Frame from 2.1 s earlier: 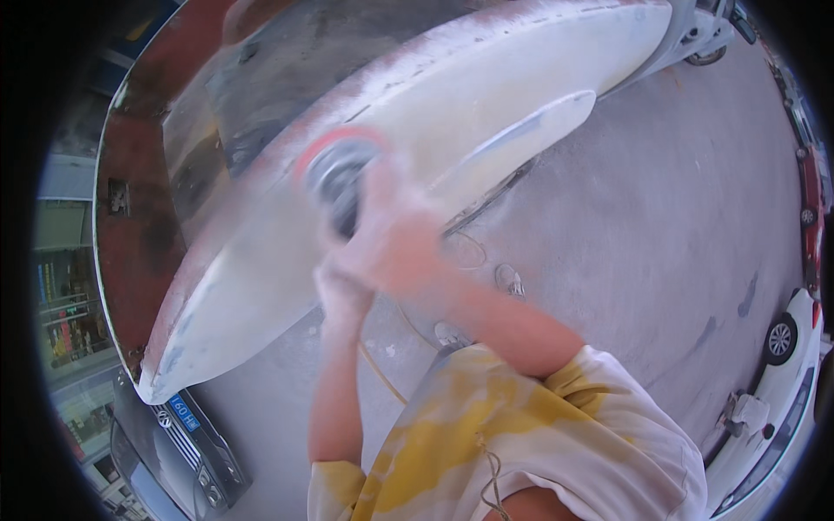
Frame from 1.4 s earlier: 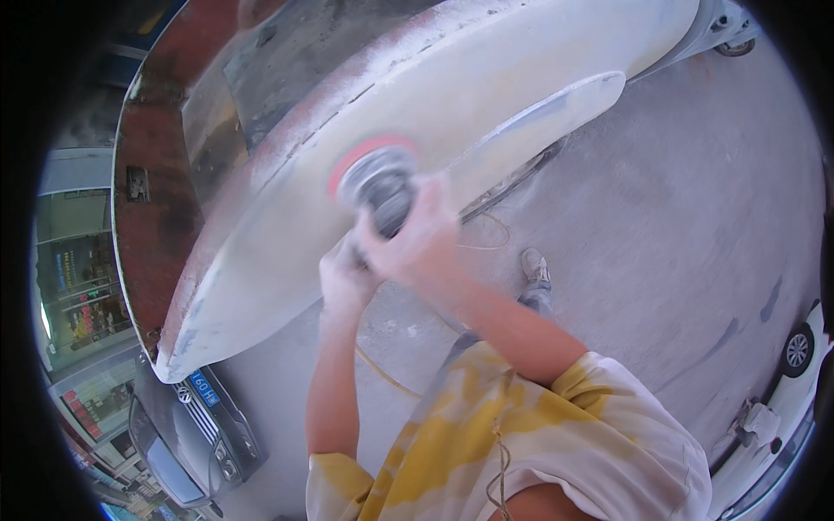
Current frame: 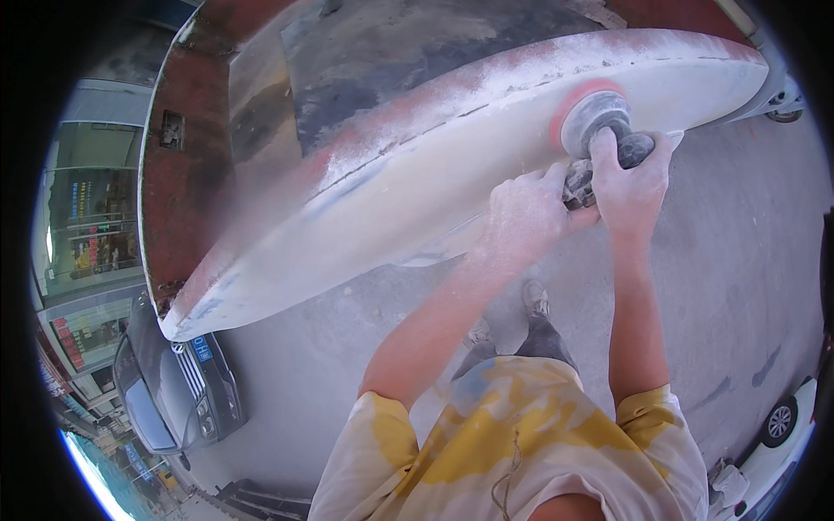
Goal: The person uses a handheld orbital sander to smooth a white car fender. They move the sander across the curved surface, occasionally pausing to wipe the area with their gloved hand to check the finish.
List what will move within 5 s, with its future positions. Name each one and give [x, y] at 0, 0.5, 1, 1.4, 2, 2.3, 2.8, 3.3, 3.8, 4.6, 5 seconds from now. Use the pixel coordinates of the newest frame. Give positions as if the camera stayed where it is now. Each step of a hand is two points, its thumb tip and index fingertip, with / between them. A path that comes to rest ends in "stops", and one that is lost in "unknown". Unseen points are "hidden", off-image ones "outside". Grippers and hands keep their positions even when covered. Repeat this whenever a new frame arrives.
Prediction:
orbital sander with red pad: [601, 130] [339, 244] [497, 178] [431, 218] [456, 211] [546, 164] [424, 231] [443, 210] [390, 249] [550, 153] [494, 183]
left hand: [596, 211]/[559, 183] [371, 269]/[340, 243] [480, 257]/[460, 235] [421, 276]/[403, 254] [431, 272]/[403, 253] [520, 226]/[475, 198] [400, 283]/[374, 265] [418, 272]/[382, 254] [369, 300]/[345, 283] [527, 223]/[490, 203] [478, 248]/[444, 230]
right hand: [600, 128]/[632, 136] [324, 287]/[347, 265] [477, 194]/[524, 189] [420, 237]/[461, 229] [450, 224]/[483, 223] [552, 167]/[568, 176] [422, 238]/[453, 240] [440, 222]/[470, 227] [388, 263]/[413, 259] [551, 164]/[570, 173] [492, 193]/[522, 191]

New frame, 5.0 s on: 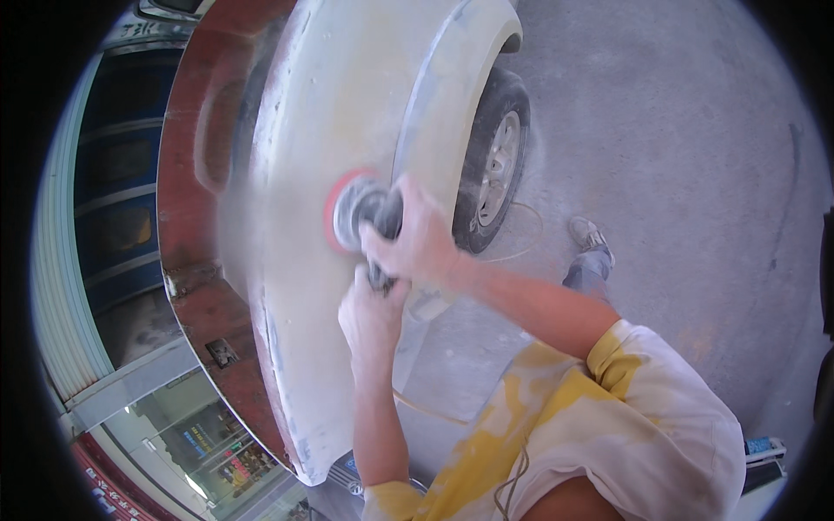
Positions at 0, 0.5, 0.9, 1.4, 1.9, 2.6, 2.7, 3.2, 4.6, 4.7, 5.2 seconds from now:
orbital sander with red pad: [366, 215] [374, 122] [352, 231] [367, 270] [401, 149] [372, 220] [383, 157] [356, 290] [393, 51] [407, 7] [339, 178]
left hand: [411, 267]/[380, 278] [422, 183]/[393, 203] [411, 279]/[376, 262] [417, 306]/[386, 290] [453, 220]/[423, 219] [435, 259]/[402, 244] [456, 220]/[418, 209] [383, 309]/[382, 282] [477, 78]/[433, 88] [485, 44]/[445, 54] [434, 141]/[411, 160]
right hand: [367, 226]/[392, 195] [374, 129]/[405, 103] [355, 253]/[369, 220] [372, 296]/[380, 264] [394, 163]/[412, 139] [369, 252]/[378, 216] [368, 182]/[386, 143] [360, 315]/[344, 291] [391, 65]/[392, 30] [396, 13]/outside [342, 200]/[323, 161]

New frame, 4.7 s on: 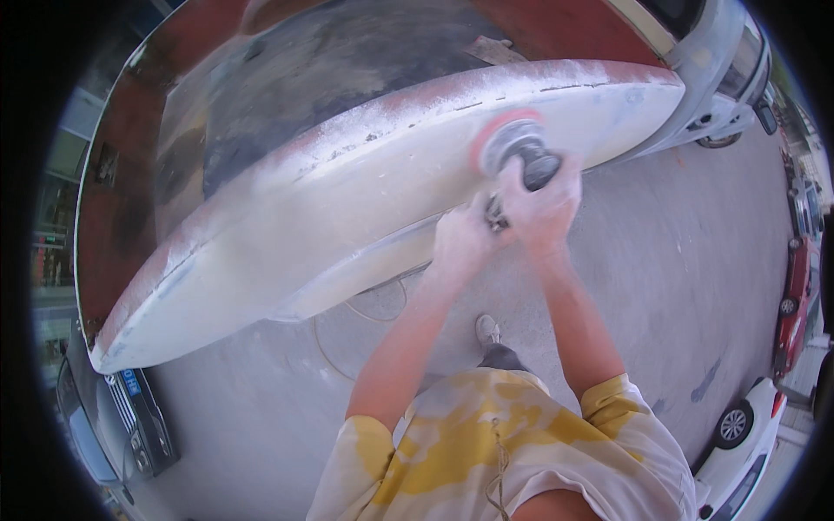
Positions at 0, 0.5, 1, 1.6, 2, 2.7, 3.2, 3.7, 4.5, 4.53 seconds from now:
orbital sander with red pad: [520, 152] [339, 206] [458, 159] [535, 147] [363, 195] [315, 229] [282, 267] [307, 259] [380, 224] [373, 231]
left hand: [517, 225]/[490, 195] [417, 252]/[387, 234] [465, 243]/[441, 224] [529, 223]/[496, 205] [392, 266]/[362, 230] [351, 284]/[327, 254] [316, 319]/[295, 298] [334, 320]/[314, 285] [388, 302]/[358, 267] [380, 307]/[351, 272]
right hand: [511, 159]/[543, 154] [329, 239]/[352, 208] [443, 176]/[483, 165] [527, 147]/[559, 147] [337, 221]/[371, 193] [284, 260]/[305, 232] [253, 290]/[259, 277] [283, 277]/[319, 266] [364, 224]/[431, 219] [352, 232]/[418, 224]

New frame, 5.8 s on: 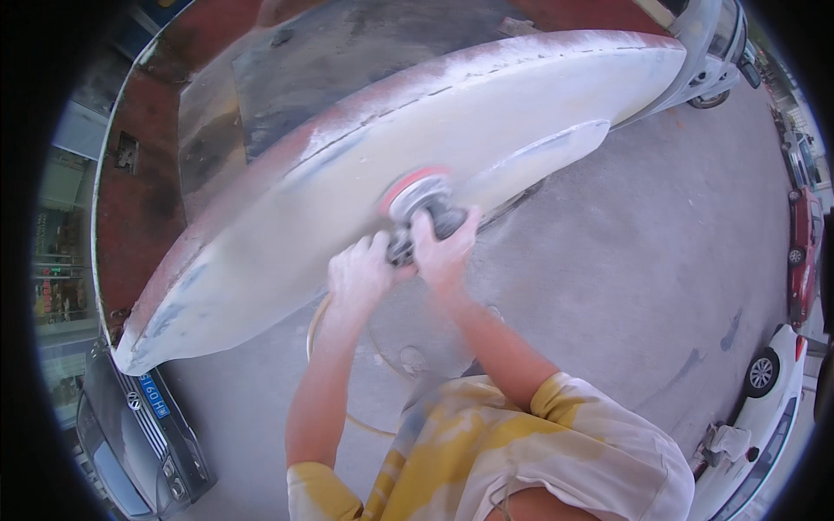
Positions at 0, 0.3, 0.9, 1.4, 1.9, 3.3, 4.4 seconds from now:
orbital sander with red pad: [424, 207] [486, 172] [409, 220] [487, 157] [449, 129] [565, 96] [545, 128]
left hand: [414, 269]/[384, 246] [468, 236]/[434, 216] [399, 279]/[370, 262] [482, 215]/[454, 186] [485, 199]/[441, 170] [582, 142]/[549, 141] [559, 176]/[528, 165]
right hand: [418, 215]/[448, 208] [487, 173]/[506, 174] [406, 227]/[435, 222] [485, 162]/[514, 156] [442, 149]/[478, 114] [581, 103]/[578, 77] [553, 153]/[548, 113]

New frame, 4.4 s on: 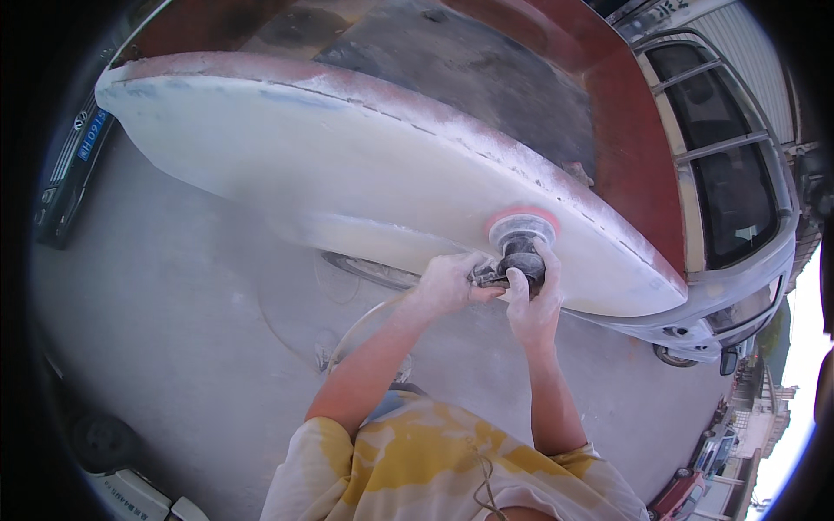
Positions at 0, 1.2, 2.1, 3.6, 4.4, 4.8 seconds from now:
orbital sander with red pad: [521, 247] [454, 181] [501, 251] [525, 270] [531, 269] [507, 257]
left hand: [497, 292]/[483, 264] [445, 242]/[429, 237] [474, 294]/[447, 264] [486, 303]/[476, 272] [497, 302]/[484, 274] [467, 291]/[458, 259]
right hand: [508, 267]/[534, 237] [437, 211]/[471, 169] [487, 277]/[518, 249] [514, 301]/[536, 274] [522, 299]/[544, 272] [497, 292]/[526, 265]

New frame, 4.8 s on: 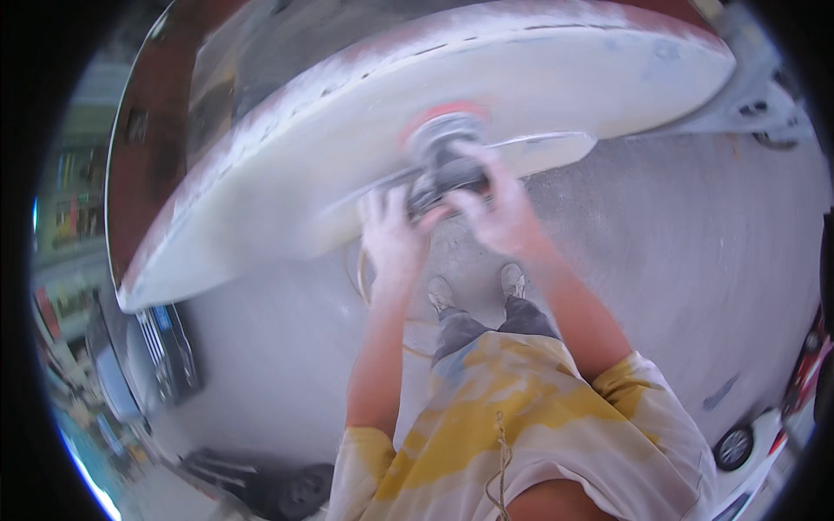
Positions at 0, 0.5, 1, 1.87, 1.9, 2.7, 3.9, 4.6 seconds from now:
orbital sander with red pad: [447, 151] [431, 145] [427, 141] [382, 155] [389, 155] [385, 153] [492, 77] [477, 76]
left hand: [443, 210]/[408, 189] [393, 204]/[374, 189] [398, 203]/[374, 183] [365, 212]/[340, 198] [373, 209]/[349, 195] [379, 222]/[356, 193] [468, 172]/[448, 161] [479, 179]/[461, 166]
right hand: [455, 198]/[461, 147] [415, 153]/[458, 156] [417, 150]/[455, 158] [362, 173]/[411, 167] [372, 168]/[421, 164] [366, 175]/[419, 163] [471, 99]/[533, 91] [453, 108]/[524, 82]

